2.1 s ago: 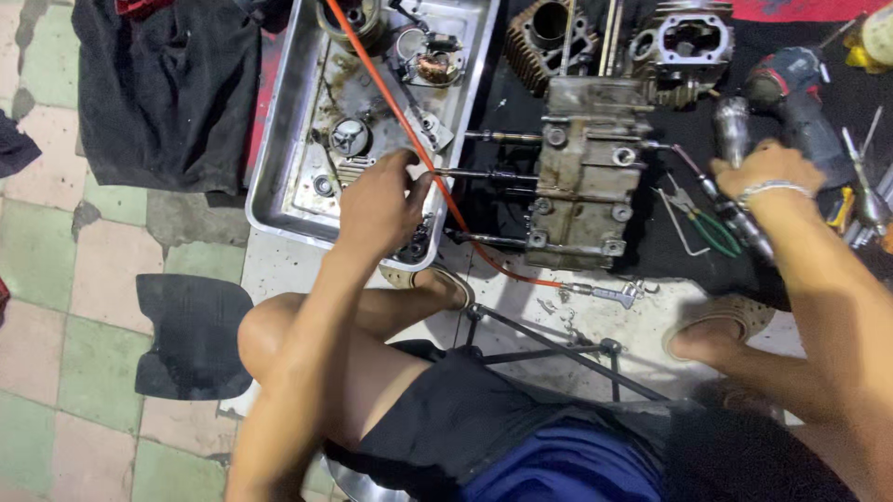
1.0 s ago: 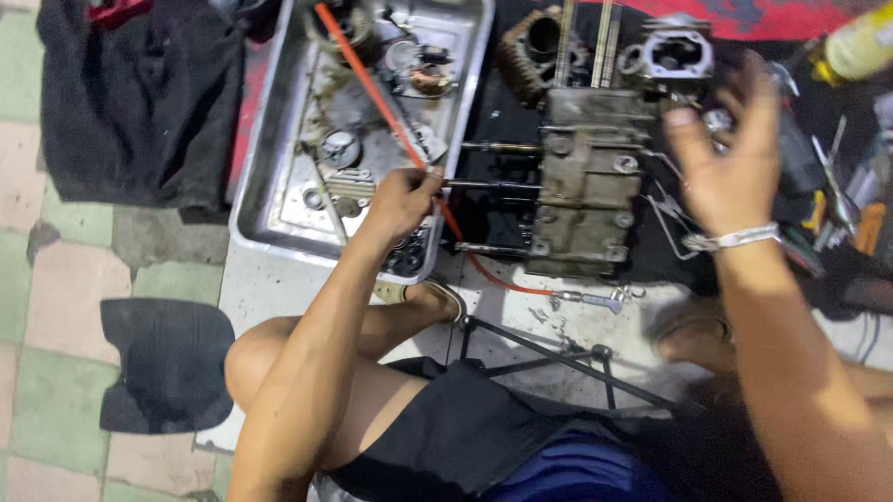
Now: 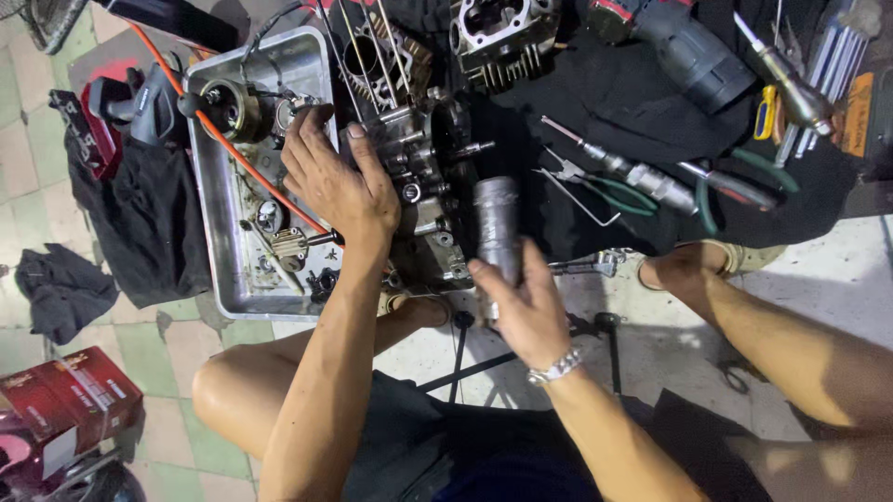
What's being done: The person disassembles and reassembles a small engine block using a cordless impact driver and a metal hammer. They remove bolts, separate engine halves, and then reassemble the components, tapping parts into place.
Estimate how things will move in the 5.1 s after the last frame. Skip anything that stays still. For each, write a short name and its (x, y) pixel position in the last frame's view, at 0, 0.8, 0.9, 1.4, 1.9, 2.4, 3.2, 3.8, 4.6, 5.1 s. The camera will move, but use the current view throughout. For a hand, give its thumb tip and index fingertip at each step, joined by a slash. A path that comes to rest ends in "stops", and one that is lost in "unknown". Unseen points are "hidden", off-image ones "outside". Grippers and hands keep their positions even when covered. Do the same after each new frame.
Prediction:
engine crankcase: (419, 195) (424, 202) (425, 205) (413, 207) (413, 207) (413, 207) (413, 207) (413, 207) (470, 182) (501, 176)
cylindrical metal hammer: (498, 240) (494, 249) (525, 242) (482, 231) (544, 103) (224, 352) stops
gear shift shaft with lever arm: (321, 240) (321, 240) (321, 240) (321, 240) (336, 309) (343, 305) (332, 288) (308, 294) (294, 283) (294, 283)
left hand: (357, 130)/(326, 110) (361, 135)/(321, 115) (359, 136)/(319, 116) (245, 202)/(240, 193) (316, 275)/(313, 268) (333, 272)/(325, 269) (304, 272)/(297, 264) (300, 260)/(293, 250) (354, 177)/(360, 182) (381, 178)/(383, 171)
right hand: (470, 269)/(480, 250) (484, 272)/(489, 257) (502, 270)/(510, 257) (550, 203)/(582, 168) (657, 86)/(685, 46) (521, 212)/(533, 183) (389, 301)/(391, 293) (339, 362)/(346, 336) (452, 274)/(524, 208) (539, 250)/(630, 155)

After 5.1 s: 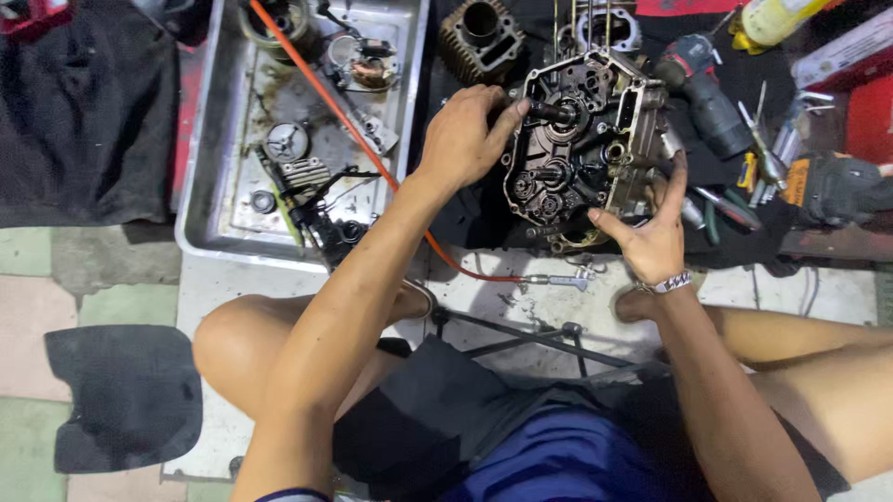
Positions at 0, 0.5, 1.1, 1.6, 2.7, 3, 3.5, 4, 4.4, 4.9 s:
left hand: (522, 110)/(497, 111) (554, 169)/(531, 166) (562, 180)/(544, 171) (551, 183)/(533, 164) (535, 193)/(523, 162) (530, 192)/(521, 165) (525, 198)/(518, 167) (528, 196)/(514, 168) (516, 226)/(480, 223) (544, 241)/(529, 228)
right hand: (594, 217)/(686, 157) (608, 222)/(683, 160) (607, 225)/(681, 168) (599, 225)/(681, 164) (556, 233)/(658, 165) (553, 232)/(657, 162) (552, 232)/(657, 164) (551, 235)/(657, 165) (559, 237)/(664, 167) (605, 237)/(674, 177)

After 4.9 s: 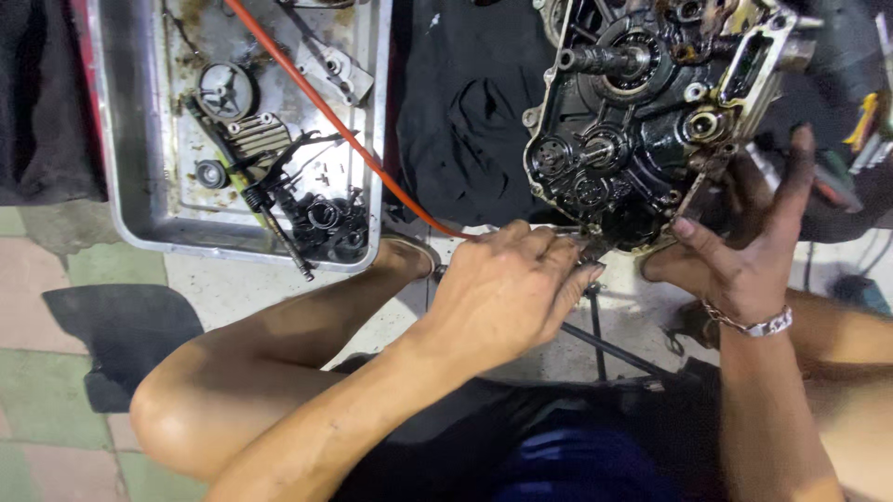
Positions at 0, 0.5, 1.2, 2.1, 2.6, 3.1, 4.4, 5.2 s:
engine crankcase: (656, 119) (650, 114) (636, 95) (554, 116) (542, 102) (542, 102) (617, 123) (627, 106)
cylindrical metal hammer: (797, 33) (797, 33) (797, 33) (797, 33) (797, 33) (797, 33) (826, 99) (800, 91)
left hand: (589, 278)/(568, 248) (588, 275)/(567, 253) (532, 220)/(499, 202) (537, 201)/(513, 198) (620, 313)/(634, 236) (633, 208)/(650, 164) (577, 157)/(575, 96) (581, 135)/(572, 71)
right hand: (671, 234)/(796, 150) (665, 229)/(789, 144) (623, 237)/(829, 143) (813, 323)/(807, 173) (637, 208)/(638, 155) (678, 215)/(677, 184) (786, 204)/(870, 159) (705, 209)/(811, 167)

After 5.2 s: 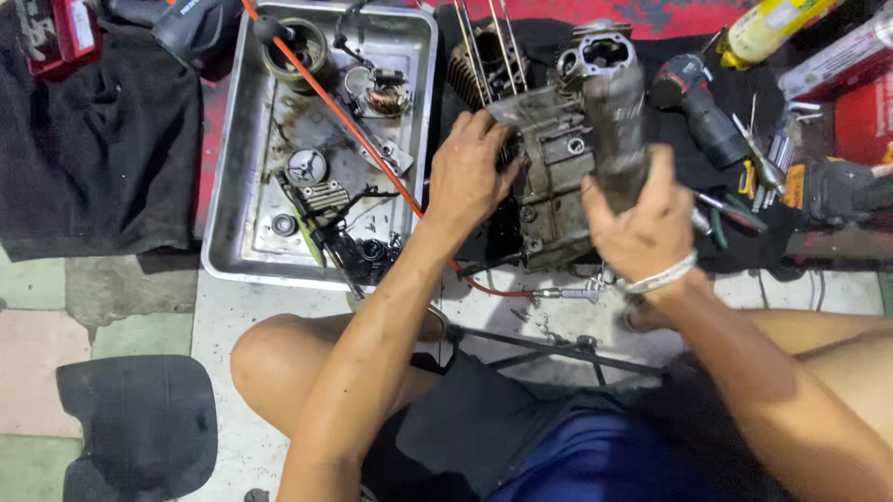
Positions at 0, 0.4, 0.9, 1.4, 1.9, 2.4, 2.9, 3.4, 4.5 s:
cylindrical metal hammer: (618, 137) (590, 148) (604, 116) (583, 55) (575, 61) (572, 85) (605, 294) (618, 296) (587, 281)
right hand: (592, 191)/(633, 167) (565, 191)/(611, 169) (588, 168)/(636, 156) (573, 119)/(617, 90) (575, 99)/(619, 81) (565, 110)/(608, 99) (583, 326)/(608, 300) (589, 307)/(604, 284) (591, 304)/(607, 282)

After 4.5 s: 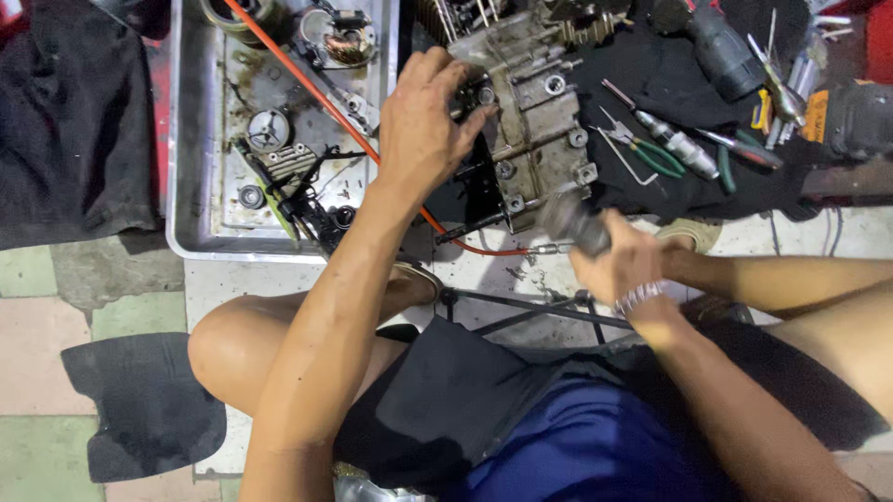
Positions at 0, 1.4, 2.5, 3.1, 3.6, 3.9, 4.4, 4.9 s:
engine crankcase: (527, 123) (526, 129) (520, 122) (522, 127) (526, 108) (529, 105) (531, 105) (518, 115)
cylindrical metal hammer: (575, 226) (553, 248) (583, 201) (565, 212) (530, 222) (534, 218) (573, 180) (525, 247)
left hand: (487, 110)/(468, 70) (486, 126)/(463, 70) (480, 122)/(455, 67) (481, 125)/(457, 72) (482, 126)/(461, 74) (481, 127)/(460, 75) (482, 130)/(461, 74) (479, 136)/(458, 78)
right hand: (578, 251)/(596, 225) (560, 276)/(582, 247) (574, 254)/(604, 224) (542, 238)/(557, 216) (477, 300)/(488, 288) (485, 307)/(495, 294) (499, 262)/(503, 246) (494, 333)/(494, 314)

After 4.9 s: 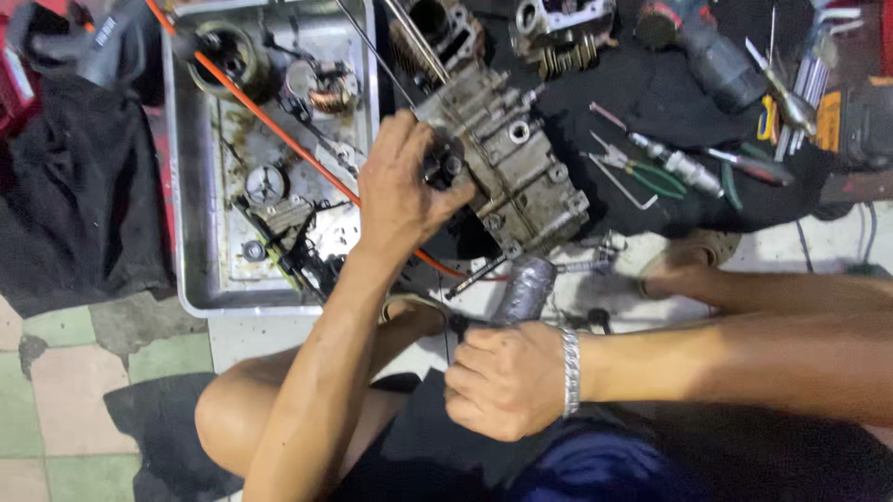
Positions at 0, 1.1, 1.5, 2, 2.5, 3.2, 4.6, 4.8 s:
engine crankcase: (502, 165) (500, 152) (509, 161) (506, 152) (505, 144) (462, 179) (485, 193) (515, 187)
cylindrical metal hammer: (522, 297) (573, 204) (600, 267) (712, 52) (674, 53) stops
left hand: (465, 188)/(436, 137) (470, 182)/(441, 131) (470, 185)/(440, 133) (462, 175)/(439, 145) (467, 162)/(436, 142) (402, 187)/(378, 177) (420, 198)/(395, 210) (447, 216)/(420, 222)
right hand: (494, 390)/(492, 373) (513, 326)/(510, 308) (519, 343)/(525, 331) (694, 35)/(714, 30) (668, 40)/(682, 31) (544, 186)/(530, 218) (556, 228)/(534, 213) (591, 239)/(579, 191)

